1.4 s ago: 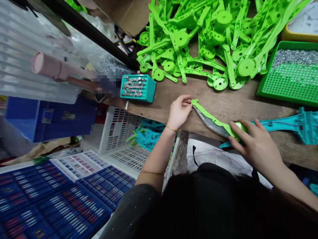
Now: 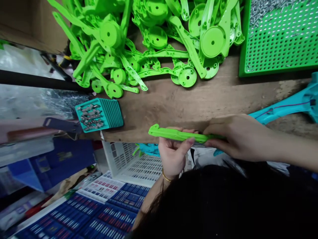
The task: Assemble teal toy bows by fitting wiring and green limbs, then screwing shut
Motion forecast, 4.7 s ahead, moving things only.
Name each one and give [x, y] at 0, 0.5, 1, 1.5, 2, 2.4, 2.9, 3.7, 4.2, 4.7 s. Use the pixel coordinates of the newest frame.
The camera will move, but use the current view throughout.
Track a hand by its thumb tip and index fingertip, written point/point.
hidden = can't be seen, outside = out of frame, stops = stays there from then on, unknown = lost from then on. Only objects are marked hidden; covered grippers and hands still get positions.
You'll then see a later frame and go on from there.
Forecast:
green bow limb with translucent grey blade: [186, 136] [182, 135] [189, 132] [181, 148] [181, 141] [184, 140] [189, 125] [184, 98] stops
teal bow body with wiring: [309, 100] [309, 100] [309, 100] [306, 128] [316, 98] [268, 100] [245, 96] [217, 108] stops
left hand: [192, 139]/[180, 131] [166, 130]/[165, 127] [201, 146]/[196, 129] [216, 158]/[210, 149] [216, 156]/[209, 145] [210, 148]/[200, 142] [209, 140]/[197, 130] unknown
right hand: [206, 141]/[206, 139] [179, 138]/[186, 134] [201, 121]/[213, 115] [226, 124]/[227, 108] [206, 137]/[213, 125] [210, 141]/[210, 125] outside unknown

